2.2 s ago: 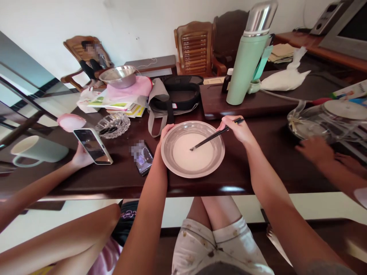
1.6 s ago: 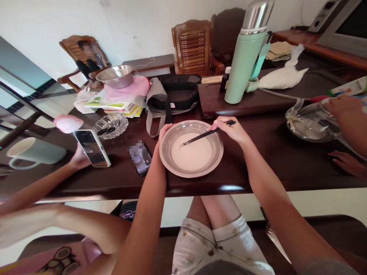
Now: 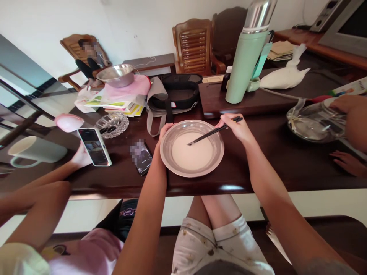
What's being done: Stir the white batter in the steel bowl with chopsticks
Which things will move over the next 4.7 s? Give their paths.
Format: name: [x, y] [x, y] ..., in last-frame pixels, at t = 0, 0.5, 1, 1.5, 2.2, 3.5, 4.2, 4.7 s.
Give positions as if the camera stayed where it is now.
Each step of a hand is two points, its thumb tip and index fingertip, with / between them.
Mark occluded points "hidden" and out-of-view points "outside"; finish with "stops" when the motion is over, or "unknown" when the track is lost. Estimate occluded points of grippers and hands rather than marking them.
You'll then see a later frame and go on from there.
pair of black chopsticks: [215, 131] [213, 137] [208, 135] [218, 129] [214, 133] [207, 134] [217, 131] [213, 134]
right hand: [218, 117]/[217, 129] [216, 119]/[216, 132] [216, 120]/[214, 131] [222, 114]/[220, 122] [226, 114]/[224, 119] [220, 115]/[218, 118] [228, 108]/[225, 119] [225, 111]/[221, 124]

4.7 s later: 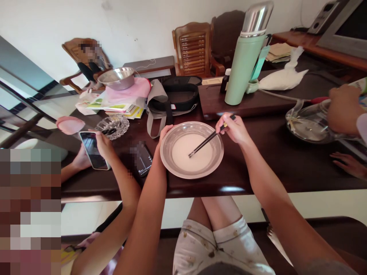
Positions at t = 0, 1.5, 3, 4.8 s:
right hand: [224, 113]/[220, 125] [223, 112]/[220, 126] [225, 111]/[222, 124] [216, 120]/[215, 129]

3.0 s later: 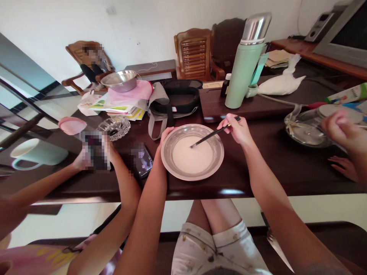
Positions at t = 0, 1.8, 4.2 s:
pair of black chopsticks: [215, 133] [209, 138] [211, 134]
right hand: [225, 115]/[223, 127] [217, 123]/[216, 132] [218, 121]/[216, 131]

